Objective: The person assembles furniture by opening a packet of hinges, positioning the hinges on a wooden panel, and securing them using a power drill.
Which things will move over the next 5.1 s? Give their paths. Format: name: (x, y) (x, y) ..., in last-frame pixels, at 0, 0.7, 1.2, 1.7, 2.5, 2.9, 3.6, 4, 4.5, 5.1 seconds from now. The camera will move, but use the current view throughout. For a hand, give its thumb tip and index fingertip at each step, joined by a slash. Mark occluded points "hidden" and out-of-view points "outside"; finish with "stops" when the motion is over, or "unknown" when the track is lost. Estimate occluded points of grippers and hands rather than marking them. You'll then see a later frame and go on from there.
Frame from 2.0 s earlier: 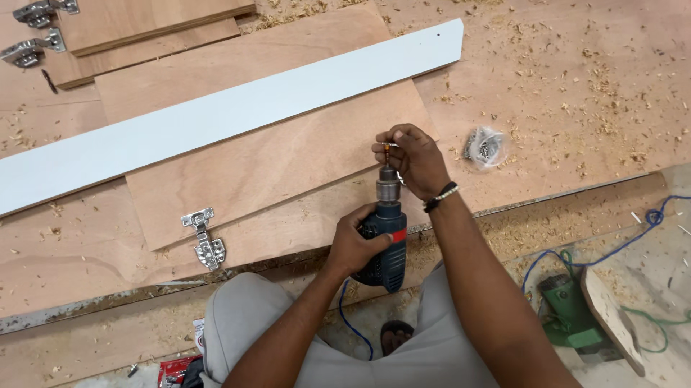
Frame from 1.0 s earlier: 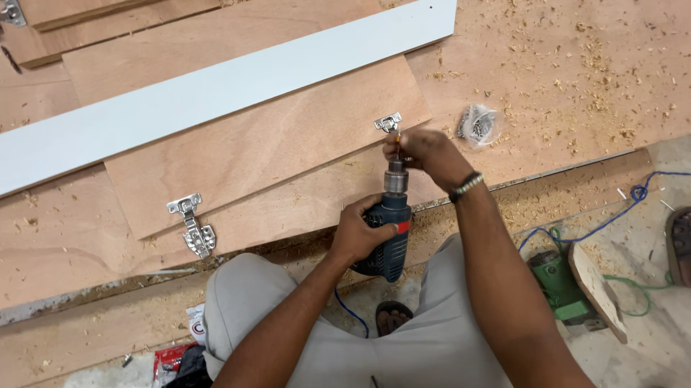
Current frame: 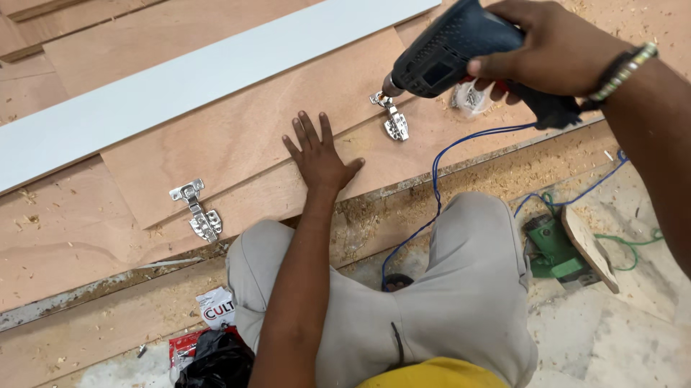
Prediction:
blue corded power drill: (459, 48) (447, 43) (445, 43) (444, 44) (444, 51) (442, 50) (432, 62) (443, 45) (433, 44) (436, 40)
right hand: (476, 69)/(475, 29) (461, 58)/(457, 29) (460, 58)/(458, 30) (455, 64)/(457, 31) (464, 77)/(471, 29) (463, 75)/(467, 26) (456, 93)/(450, 34) (462, 74)/(474, 37) (453, 80)/(448, 43) (446, 69)/(439, 28)

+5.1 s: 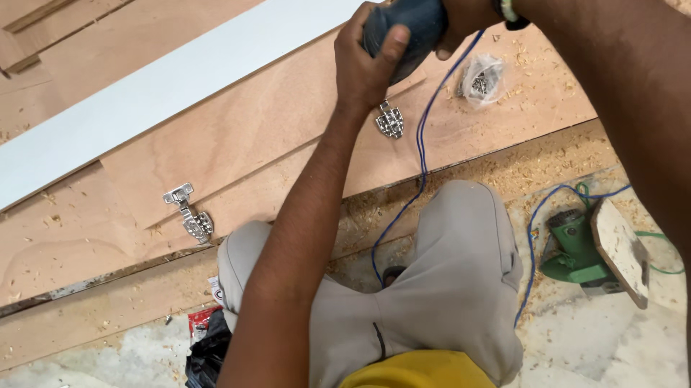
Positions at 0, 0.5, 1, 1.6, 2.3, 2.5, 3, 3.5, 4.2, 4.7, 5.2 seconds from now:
blue corded power drill: (410, 32) (389, 39) (472, 27) (452, 93) (440, 93) (418, 107) (337, 154) (311, 188) (296, 180) (223, 186) (154, 180)
left hand: (402, 40)/(394, 25) (375, 96)/(348, 61) (336, 145)/(334, 128) (338, 140)/(331, 139) (333, 138)/(321, 140) (309, 128)/(303, 131) (178, 166)/(196, 158) (189, 169)/(194, 160) (190, 176)/(203, 167) (160, 195)/(173, 180) (176, 193)/(169, 182)
right hand: (428, 63)/(419, 15) (431, 62)/(423, 19) (517, 83)/(532, 1) (458, 133)/(469, 114) (446, 134)/(460, 109) (429, 149)/(439, 120) (362, 196)/(367, 161) (336, 222)/(336, 191) (324, 215)/(324, 182) (253, 217)/(252, 179) (187, 197)/(160, 144)

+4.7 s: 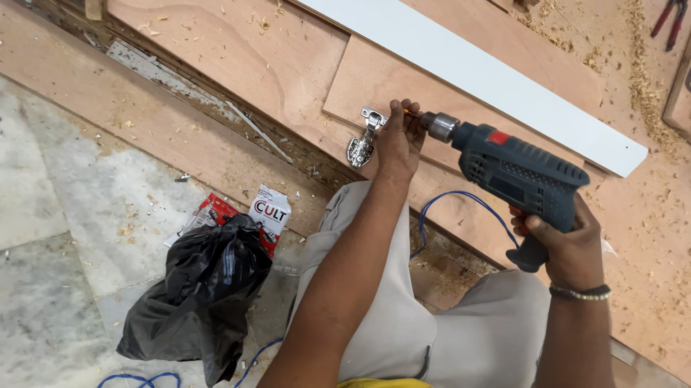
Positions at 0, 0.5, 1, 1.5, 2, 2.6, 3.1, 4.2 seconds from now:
blue corded power drill: (518, 175) (487, 117) (465, 97) (463, 91) (466, 92) (464, 90) (485, 82) (478, 78)
left hand: (396, 103)/(407, 104) (385, 109)/(387, 96) (384, 109)/(383, 102) (382, 109)/(387, 99) (383, 111)/(389, 101) (379, 115)/(380, 106) (479, 72)/(462, 59) (451, 65)/(428, 64)
right hand: (526, 216)/(536, 193) (512, 158)/(536, 113) (494, 136)/(509, 77) (491, 129)/(504, 70) (493, 132)/(507, 73) (490, 130)/(510, 71) (486, 121)/(494, 60) (481, 120)/(516, 87)

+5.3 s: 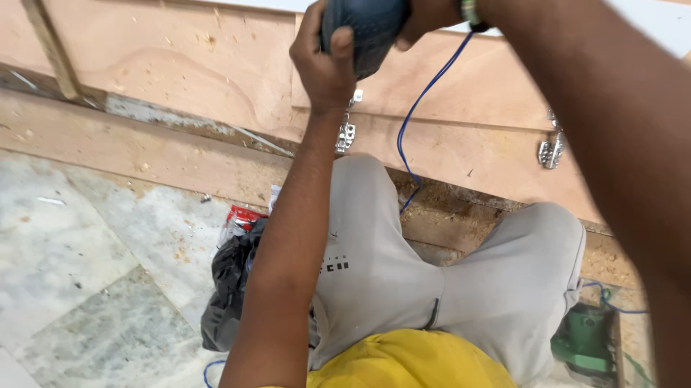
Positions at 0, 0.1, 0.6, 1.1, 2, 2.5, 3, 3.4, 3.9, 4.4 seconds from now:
blue corded power drill: (367, 27) (359, 39) (617, 180) (636, 230) (674, 201) stops
long white laminated strip: (475, 22) (475, 22) (475, 22) (475, 22) (475, 22) (475, 22) (475, 22) (475, 22) (467, 12) (284, 155)
left hand: (344, 43)/(340, 15) (341, 52)/(343, 18) (414, 128)/(380, 70) (392, 146)/(374, 84) (371, 137)/(350, 74) (371, 135)/(349, 72) (380, 115)/(351, 72) (422, 72)/outside (392, 53)/outside (315, 156)/(269, 100)

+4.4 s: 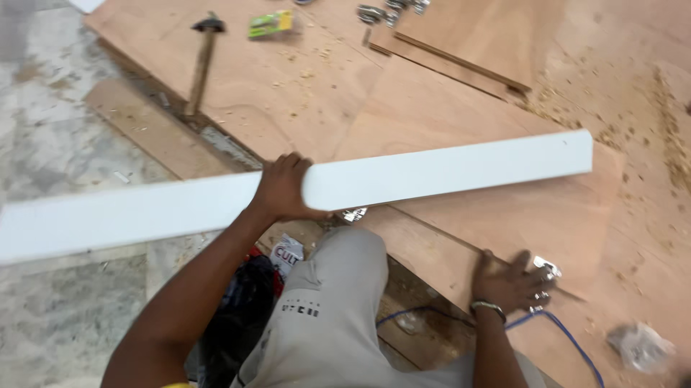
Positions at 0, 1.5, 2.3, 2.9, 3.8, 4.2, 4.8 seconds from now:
plywood panel with two hinges: (475, 192) (475, 192) (491, 175) (494, 172) (533, 212) (535, 221) (497, 201)
long white laminated strip: (297, 194) (261, 135) stops
left hand: (327, 217)/(308, 166) (279, 196)/(239, 180) (346, 205)/(335, 198) (332, 191)/(333, 181) (343, 176)/(346, 178) (352, 178)/(355, 176) (462, 232)/(462, 228)
right hand: (484, 253)/(525, 253) (518, 285)/(544, 295) (539, 280)/(529, 289) (547, 297)/(532, 298) (547, 342)/(537, 333) (545, 354)/(540, 335) (520, 340)/(523, 327)

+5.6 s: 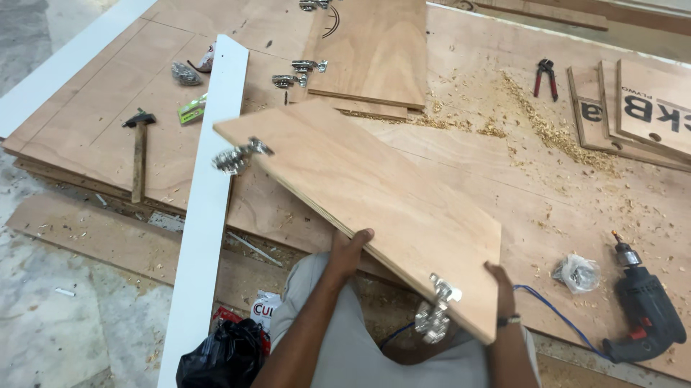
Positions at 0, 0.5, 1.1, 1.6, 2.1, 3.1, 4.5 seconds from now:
plywood panel with two hinges: (373, 205) (371, 111) (358, 68) (368, 51) (366, 50) (370, 60) (398, 62)
left hand: (369, 232)/(367, 221) (290, 143)/(310, 139) (312, 186)/(296, 171) (313, 187)/(297, 172) (313, 185)/(297, 170) (310, 183)/(295, 168) (313, 201)/(301, 185)
right hand: (488, 263)/(469, 259) (394, 224)/(385, 212) (376, 147)/(376, 149) (378, 106)/(374, 109) (369, 102)/(366, 107) (369, 104)/(367, 112) (457, 287)/(467, 287)

